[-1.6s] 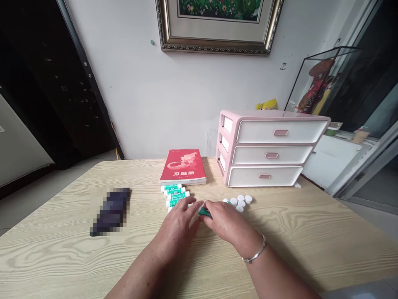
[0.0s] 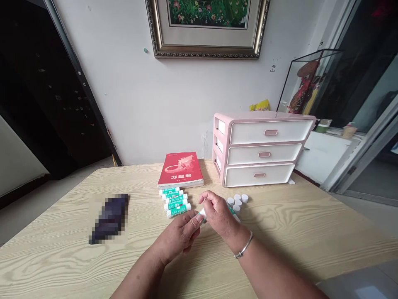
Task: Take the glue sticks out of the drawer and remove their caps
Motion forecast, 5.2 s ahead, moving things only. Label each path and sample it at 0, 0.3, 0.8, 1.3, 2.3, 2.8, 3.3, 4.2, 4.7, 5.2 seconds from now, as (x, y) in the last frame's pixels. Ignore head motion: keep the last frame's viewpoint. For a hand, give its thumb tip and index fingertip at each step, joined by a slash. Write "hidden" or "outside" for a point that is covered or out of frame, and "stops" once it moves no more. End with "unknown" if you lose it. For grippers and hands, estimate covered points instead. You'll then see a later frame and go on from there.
green and white glue stick: (198, 218) (185, 214) (182, 215) (182, 216) hidden hidden (174, 218) stops
green and white glue stick: (233, 213) (233, 213) (233, 213) (233, 213) (202, 214) (199, 206) (198, 216) (196, 227) (198, 222) (200, 223)
white glue stick cap: (223, 202) (223, 202) (223, 202) (223, 202) (215, 202) (211, 202) (209, 207) (206, 217) (222, 212) (236, 208)
left hand: (202, 214)/(199, 230) (187, 217)/(187, 215) (181, 218)/(181, 213) (186, 217)/(184, 217) (196, 221)/(202, 208) (193, 213)/(192, 208) (201, 220)/(200, 218) (201, 215)/(204, 230) (200, 225)/(201, 222) (200, 228)/(203, 218)
right hand: (210, 198)/(204, 199) (246, 176)/(242, 174) (240, 187)/(240, 185) (225, 193)/(228, 196) (199, 220)/(198, 219) (207, 190)/(206, 202) (200, 203)/(197, 208) (203, 207)/(198, 210) (251, 188)/(250, 186) unknown

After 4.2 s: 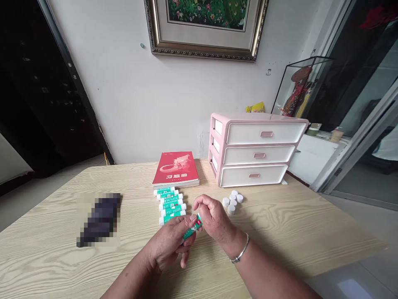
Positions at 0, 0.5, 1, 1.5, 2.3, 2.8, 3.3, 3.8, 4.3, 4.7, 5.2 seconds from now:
green and white glue stick: (170, 219) (170, 219) (170, 219) (170, 219) hidden hidden hidden (161, 230) (162, 230) (170, 238) (171, 241)
green and white glue stick: (192, 228) (194, 222) (196, 222) (188, 226) (178, 228) (178, 228) (179, 236) (182, 237) (182, 237) (185, 246) (187, 249)
green and white glue stick: (164, 191) (164, 191) (164, 191) (164, 191) (164, 191) (164, 191) (164, 191) (176, 190) (170, 206) (178, 211) (184, 213)
green and white glue stick: (168, 195) (168, 195) (168, 195) (168, 195) (171, 201) (173, 204) (191, 209) hidden hidden hidden hidden
green and white glue stick: (172, 199) (172, 199) (172, 199) (172, 199) hidden hidden (185, 217) (193, 216) (193, 216) (197, 219) (202, 223)
green and white glue stick: (171, 205) (171, 205) (171, 205) (171, 205) hidden hidden (174, 221) (182, 218) (182, 218) (183, 222) (185, 227)
green and white glue stick: (173, 211) (173, 211) (173, 211) (173, 211) hidden hidden hidden (171, 223) (171, 224) (173, 228) (177, 233)
white glue stick cap: (201, 217) (218, 212) (232, 207) (244, 203) stops
left hand: (197, 215)/(199, 229) (195, 225)/(196, 222) (196, 228)/(199, 218) (171, 202)/(163, 194) (186, 230)/(189, 210) (175, 238)/(180, 227) (170, 248)/(180, 232) (169, 226)/(168, 213) (168, 226)/(167, 205) (186, 243)/(179, 210) (186, 247)/(182, 212)
right hand: (199, 207)/(194, 210) (246, 188)/(245, 186) unknown

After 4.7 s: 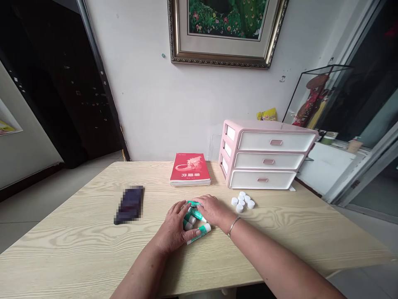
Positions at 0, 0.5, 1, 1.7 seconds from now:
green and white glue stick: (209, 213) (213, 217) (209, 216) (214, 219)
left hand: (200, 231)/(193, 204) (200, 234)/(196, 205) (200, 233)/(195, 205) (185, 205)/(185, 199)
right hand: (199, 205)/(191, 201) (210, 203)/(204, 196) (210, 213)/(203, 206) (218, 206)/(216, 200)

